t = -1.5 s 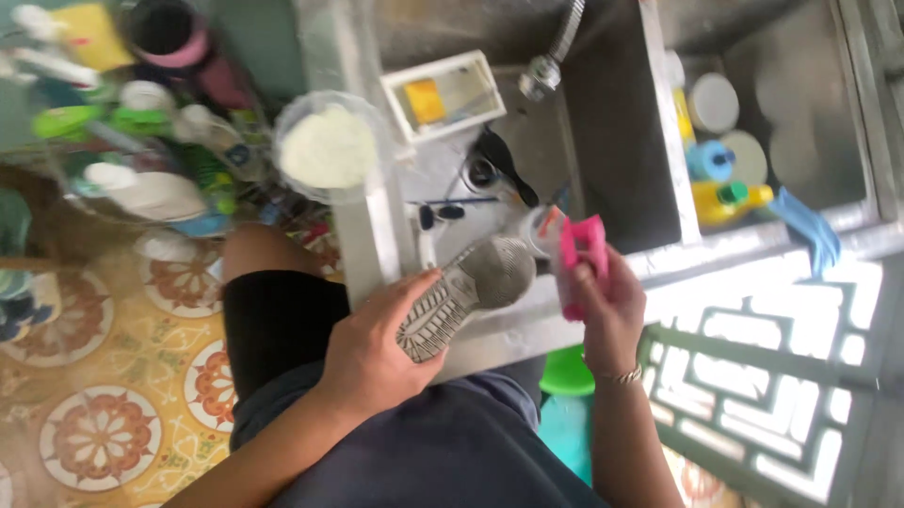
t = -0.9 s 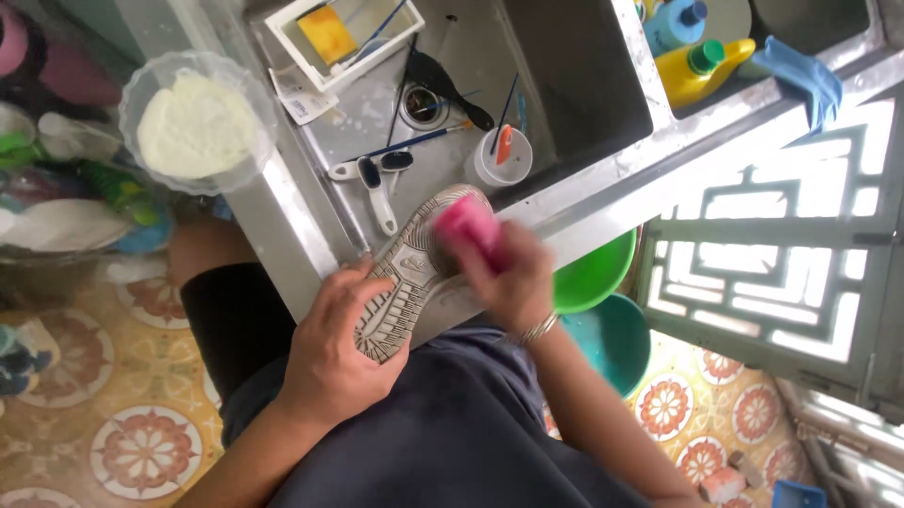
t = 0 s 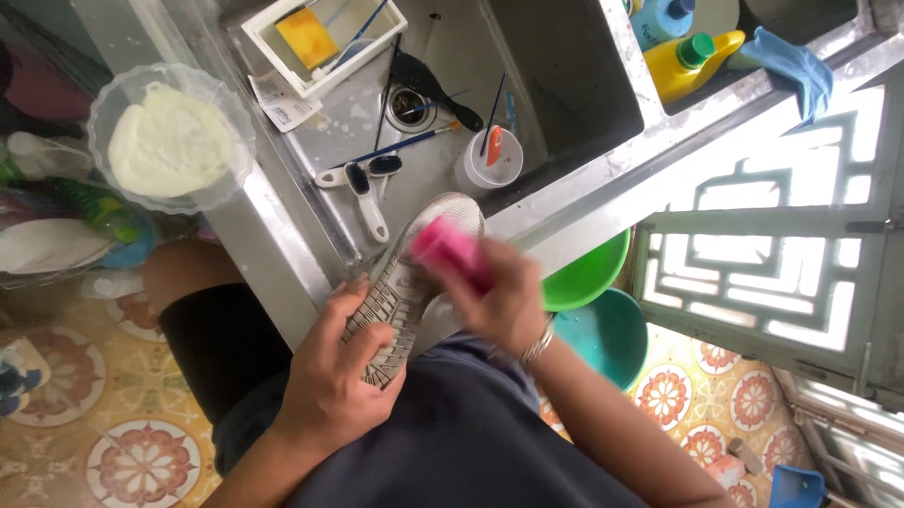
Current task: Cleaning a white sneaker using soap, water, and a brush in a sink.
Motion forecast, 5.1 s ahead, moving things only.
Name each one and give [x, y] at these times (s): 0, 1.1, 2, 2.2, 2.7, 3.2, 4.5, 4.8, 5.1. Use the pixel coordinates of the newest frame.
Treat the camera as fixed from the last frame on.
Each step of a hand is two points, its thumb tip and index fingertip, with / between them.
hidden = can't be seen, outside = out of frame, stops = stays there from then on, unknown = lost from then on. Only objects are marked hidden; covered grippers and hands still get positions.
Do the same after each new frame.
pink scrub brush: [452, 255] [458, 225] [461, 263] [500, 240] [452, 285] [439, 297] [498, 278] [509, 260] [501, 230]
left hand: [400, 357]/[385, 331] [402, 361]/[386, 339] [402, 351]/[367, 322] [402, 346]/[359, 317] [401, 341]/[359, 314] [406, 335]/[355, 308] [389, 352]/[344, 324] [389, 363]/[353, 341] [389, 362]/[357, 343]
right hand: [445, 255]/[465, 253] [455, 232]/[478, 230] [460, 265]/[476, 259] [465, 265]/[484, 267] [441, 299]/[457, 280] [455, 282]/[462, 270] [471, 303]/[490, 286] [475, 285]/[498, 279] [465, 259]/[491, 264]

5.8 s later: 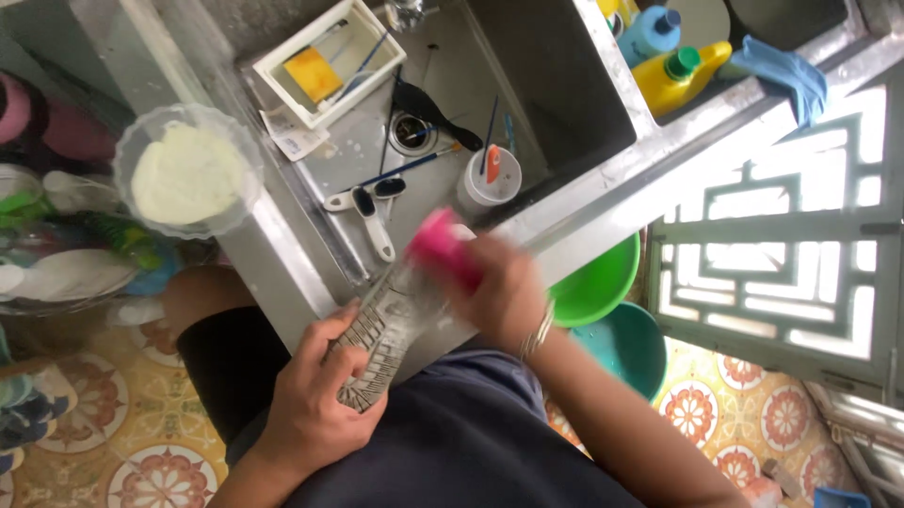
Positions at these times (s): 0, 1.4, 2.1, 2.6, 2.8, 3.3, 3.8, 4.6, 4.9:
pink scrub brush: [445, 250] [451, 239] [393, 301] [444, 253] [403, 323] [438, 291] [452, 278] [423, 271] [416, 283]
left hand: [383, 373]/[357, 360] [383, 365]/[335, 343] [385, 368]/[326, 343] [385, 364]/[326, 332] [384, 365]/[329, 343] [390, 356]/[329, 316] [390, 360]/[333, 323] [378, 364]/[327, 319] [378, 364]/[329, 317]
right hand: [438, 256]/[455, 240] [425, 290]/[439, 274] [403, 305]/[423, 285] [420, 299]/[437, 285] [406, 330]/[413, 307] [432, 298]/[453, 288] [428, 312]/[446, 295] [437, 281]/[431, 247] [437, 295]/[428, 257]

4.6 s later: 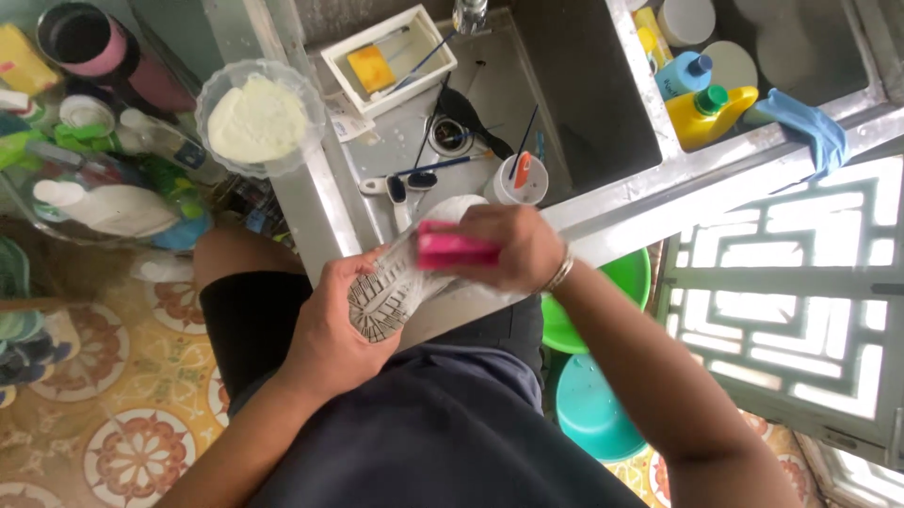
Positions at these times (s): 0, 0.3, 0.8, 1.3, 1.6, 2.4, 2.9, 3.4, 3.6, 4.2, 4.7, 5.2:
white sneaker: [411, 271] [414, 266] [420, 263] [416, 262] [417, 260] [419, 251] [418, 256] [417, 256] [420, 263] [415, 268] [408, 268] [417, 261]
pink scrub brush: [455, 247] [448, 256] [476, 207] [456, 250] [446, 256] [425, 289] [436, 261] [394, 329] [393, 291] [399, 289] [432, 247] [402, 314]
left hand: [405, 320]/[369, 266] [405, 320]/[372, 264] [406, 321]/[371, 265] [405, 317]/[366, 259] [405, 316]/[362, 254] [415, 315]/[377, 246] [420, 320]/[379, 249] [425, 336]/[381, 250] [413, 328]/[378, 251] [417, 329]/[380, 256] stops
right hand: [466, 259]/[466, 226] [465, 270]/[462, 234] [465, 249]/[471, 214] [448, 279]/[457, 246] [433, 287]/[436, 251] [429, 288]/[449, 274] [416, 301]/[433, 285] [409, 333]/[405, 314] [402, 309]/[406, 278] [403, 299]/[418, 279] [417, 294]/[430, 278] [405, 315]/[426, 303]

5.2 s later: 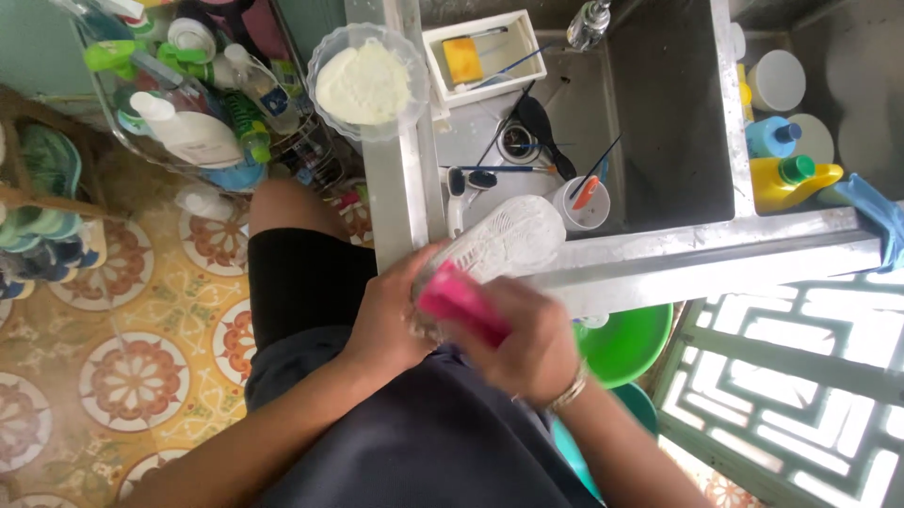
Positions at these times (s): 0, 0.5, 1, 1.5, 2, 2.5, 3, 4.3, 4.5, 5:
pink scrub brush: [460, 303] [481, 285] [520, 261] [472, 299] [517, 269] [555, 246] [506, 256] [516, 254] [541, 232] [561, 228]
left hand: [462, 323]/[453, 244] [461, 324]/[448, 241] [460, 320]/[447, 240] [452, 321]/[444, 240] [459, 318]/[449, 239] [445, 319]/[453, 241] stops
right hand: [463, 305]/[486, 299] [483, 290]/[511, 283] [488, 296]/[508, 284] [467, 314]/[475, 284] [504, 274]/[527, 270] [522, 266]/[546, 266] [522, 250]/[541, 255] [520, 266]/[540, 253] [531, 249]/[553, 240] [528, 252]/[558, 239]

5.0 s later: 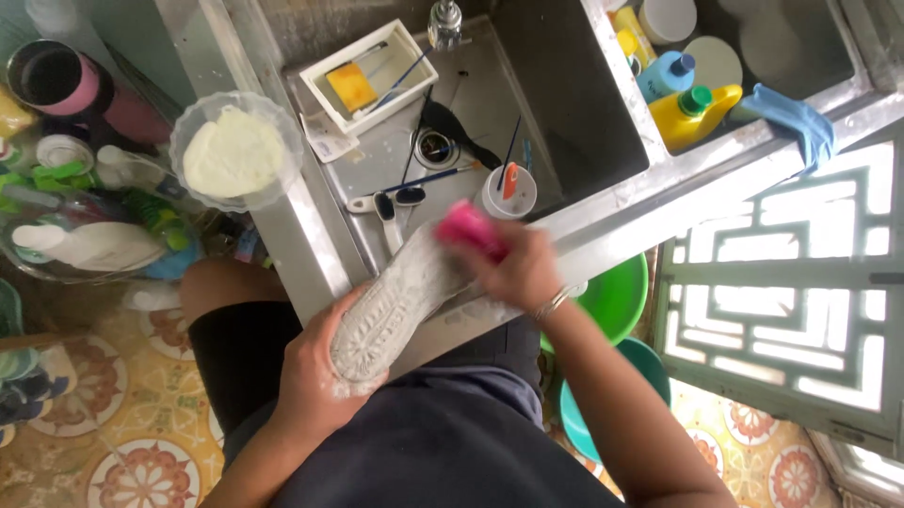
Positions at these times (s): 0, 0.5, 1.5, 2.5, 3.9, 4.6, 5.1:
white sneaker: [403, 296] [402, 298] [408, 294] [423, 300] [420, 273] [430, 255] [432, 250]
pink scrub brush: [472, 233] [457, 262] [481, 247] [503, 146] [515, 205] [533, 208] [468, 293]
left hand: [387, 363]/[363, 285] [387, 368]/[365, 289] [394, 365]/[369, 289] [402, 372]/[369, 293] [413, 341]/[381, 269] [454, 332]/[407, 255] [418, 334]/[407, 237]
right hand: [448, 267]/[474, 243] [461, 255]/[479, 250] [463, 264]/[476, 250] [492, 160]/[515, 149] [492, 195]/[513, 196] [521, 231]/[531, 194] [458, 310]/[465, 283]

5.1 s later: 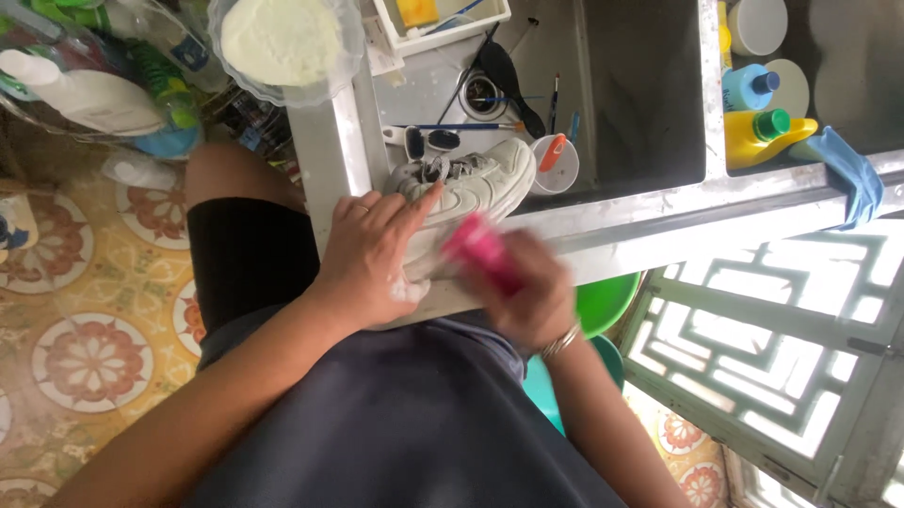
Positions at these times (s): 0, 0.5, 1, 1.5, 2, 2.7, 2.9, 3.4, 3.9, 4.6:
white sneaker: [459, 200] [451, 204] [445, 208] [450, 203] [449, 205] [459, 205] [458, 210] [460, 207] [458, 206] [453, 248]
pink scrub brush: [483, 255] [481, 255] [517, 227] [455, 274] [525, 217] [487, 244] [546, 212] [467, 267] [545, 210] [585, 235]
left hand: [417, 284]/[438, 178] [424, 286]/[436, 187] [420, 284]/[435, 187] [418, 285]/[436, 190] [419, 285]/[440, 193] [420, 283]/[447, 195] [419, 281]/[446, 198] [419, 278]/[446, 196] [418, 281]/[446, 197] [378, 310]/[430, 230]
right hand: [467, 270]/[484, 244] [474, 261]/[494, 248] [484, 247]/[509, 243] [451, 280]/[469, 261] [495, 236]/[520, 231] [484, 249]/[503, 239] [513, 230]/[528, 229] [467, 263]/[493, 248] [516, 227]/[535, 226] [571, 242]/[607, 209]

